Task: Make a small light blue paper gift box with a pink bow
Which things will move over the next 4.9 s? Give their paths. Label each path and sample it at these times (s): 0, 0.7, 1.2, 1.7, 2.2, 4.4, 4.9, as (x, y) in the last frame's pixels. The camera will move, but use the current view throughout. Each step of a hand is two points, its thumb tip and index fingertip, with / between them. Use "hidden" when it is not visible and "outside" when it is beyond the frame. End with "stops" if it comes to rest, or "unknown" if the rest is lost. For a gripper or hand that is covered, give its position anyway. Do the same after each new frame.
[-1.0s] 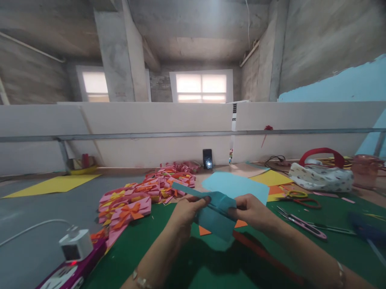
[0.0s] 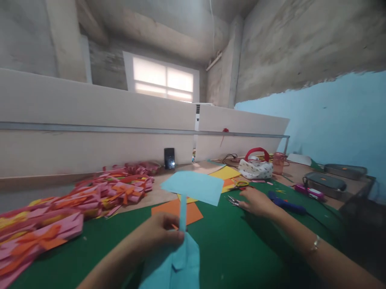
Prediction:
light blue folded paper box: (169, 237) (169, 286) outside outside outside outside outside
pink-handled thread snips: (240, 204) (211, 229) (203, 237) (203, 238) (203, 238) hidden hidden
dark blue hot glue gun: (286, 204) (286, 204) (286, 204) (286, 204) (286, 204) (198, 228) (196, 231)
right hand: (239, 202)/(240, 202) (213, 228)/(210, 237) (204, 237)/(203, 250) (205, 236)/(204, 251) (204, 236)/(204, 251) (220, 230)/(225, 236) (217, 236)/(223, 239)

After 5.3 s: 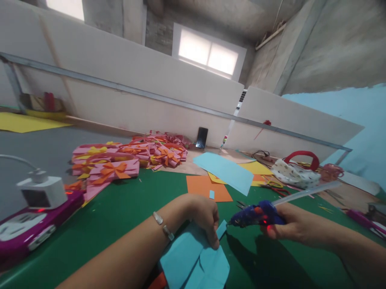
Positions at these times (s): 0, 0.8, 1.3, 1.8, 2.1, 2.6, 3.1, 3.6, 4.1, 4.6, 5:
light blue folded paper box: (195, 258) (195, 258) (195, 258) (195, 258) (195, 257) (195, 258) (211, 242) (216, 236) stops
orange paper strip: (159, 282) (159, 281) (159, 281) (159, 281) (159, 281) (159, 282) (192, 275) hidden hidden hidden hidden
dark blue hot glue gun: (258, 216) (259, 217) (260, 219) (259, 219) (257, 215) (262, 217) (301, 199) (323, 219) stops
left hand: (217, 253)/(210, 235) (217, 254)/(210, 234) (216, 250)/(210, 234) (218, 252)/(211, 234) (219, 253)/(211, 234) (218, 250)/(211, 235) (226, 218)/(219, 214) (228, 208)/(221, 207) (228, 211)/(224, 206) (221, 221)/(227, 205) (220, 221)/(221, 205)
right hand: (265, 235)/(266, 235) (266, 236)/(269, 236) (266, 239)/(265, 237) (265, 239)/(266, 237) (262, 235)/(265, 233) (266, 236)/(263, 234) (300, 212)/(300, 213) (235, 194)/(232, 193) (225, 199)/(227, 195) (225, 203)/(224, 203) (226, 202)/(223, 203)

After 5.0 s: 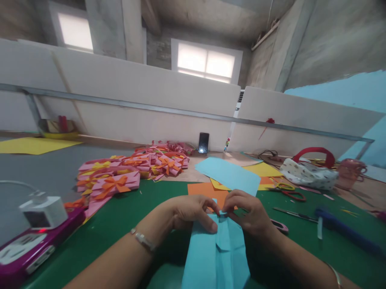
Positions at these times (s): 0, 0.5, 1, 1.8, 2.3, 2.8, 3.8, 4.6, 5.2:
light blue folded paper box: (217, 250) (218, 253) (217, 253) (216, 253) (211, 251) (213, 251) (225, 227) (231, 216) (234, 210)
orange paper strip: hidden hidden hidden hidden hidden hidden (223, 269) (228, 259) (227, 256)
left hand: (219, 237)/(221, 217) (218, 245)/(223, 217) (218, 241)/(225, 218) (217, 241)/(226, 217) (218, 234)/(226, 212) (222, 226)/(225, 208) (226, 202)/(224, 182) (223, 197)/(232, 195) (225, 197)/(233, 195)
right hand: (227, 212)/(224, 214) (224, 214)/(220, 217) (222, 219)/(220, 220) (221, 223)/(220, 223) (222, 221)/(220, 224) (226, 216)/(218, 217) (232, 201)/(235, 206) (234, 197)/(235, 202) (235, 197)/(236, 202)

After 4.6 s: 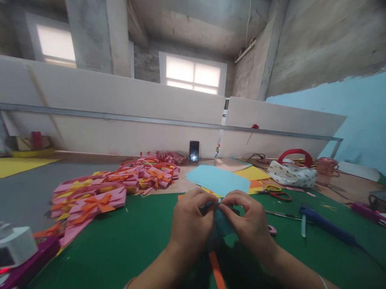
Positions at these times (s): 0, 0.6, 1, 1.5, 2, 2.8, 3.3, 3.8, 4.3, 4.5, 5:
light blue folded paper box: (219, 225) (221, 218) (220, 217) (218, 215) (208, 204) (207, 201) (205, 206) (200, 193) (209, 199) (208, 199) (205, 190)
orange paper strip: (217, 271) (215, 267) (216, 264) (236, 265) (252, 248) (259, 230) (263, 221) (240, 192) (256, 194) (257, 195) (251, 191)
left hand: (211, 206)/(219, 204) (213, 206)/(220, 204) (216, 204)/(222, 202) (208, 199)/(212, 198) (199, 185)/(193, 183) (200, 209)/(206, 188) (206, 194)/(207, 190) (195, 190)/(192, 179) (204, 192)/(201, 184) (209, 198)/(200, 186) (205, 194)/(193, 173)
right hand: (221, 205)/(222, 210) (222, 205)/(224, 210) (223, 204)/(224, 209) (218, 209)/(219, 195) (218, 217)/(215, 214) (225, 207)/(217, 186) (226, 207)/(210, 205) (225, 193)/(229, 213) (221, 196)/(222, 192) (220, 198)/(220, 192) (226, 193)/(223, 187)

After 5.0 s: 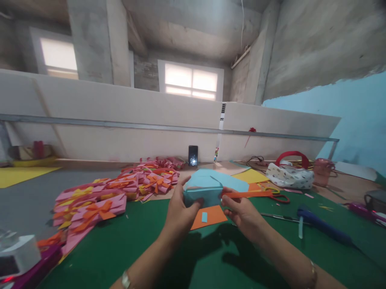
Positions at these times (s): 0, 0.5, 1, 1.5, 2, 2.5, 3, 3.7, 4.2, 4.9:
light blue folded paper box: (203, 194) (203, 194) (206, 200) (209, 201) (205, 199) (206, 198) (207, 199) (205, 194) (207, 194) (208, 197)
orange paper strip: (247, 194) (239, 209) (205, 209) (202, 210) (199, 201) (199, 198) stops
left hand: (203, 198)/(192, 178) (201, 201)/(191, 178) (209, 210)/(200, 184) (217, 207)/(205, 188) (205, 195)/(198, 190) (203, 194)/(201, 193) (205, 195)/(204, 190) (206, 193)/(200, 184) (207, 193)/(202, 184) (209, 195)/(209, 193)
right hand: (223, 197)/(221, 190) (223, 201)/(220, 190) (217, 205)/(214, 205) (219, 208)/(220, 208) (223, 195)/(221, 195) (220, 199)/(221, 191) (220, 201)/(223, 188) (222, 198)/(223, 197) (222, 200)/(226, 198) (227, 197)/(223, 189)

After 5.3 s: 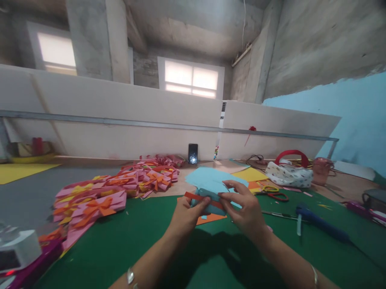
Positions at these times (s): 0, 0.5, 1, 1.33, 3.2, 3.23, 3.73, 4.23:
orange paper strip: (204, 201) (204, 199) (203, 190) (204, 189) (201, 197) (201, 198) (202, 198) (204, 196)
left hand: (213, 198)/(213, 199) (214, 199)/(213, 201) (207, 196)/(195, 189) (206, 197)/(198, 186) (202, 202)/(200, 196) (202, 203)/(200, 198) (204, 200)/(205, 200) (207, 199)/(208, 196)
right hand: (224, 200)/(218, 197) (220, 207)/(222, 205) (215, 204)/(220, 204) (216, 203)/(221, 203) (215, 208)/(216, 206) (214, 208)/(216, 207) (216, 208)/(218, 206) (216, 205)/(219, 203)

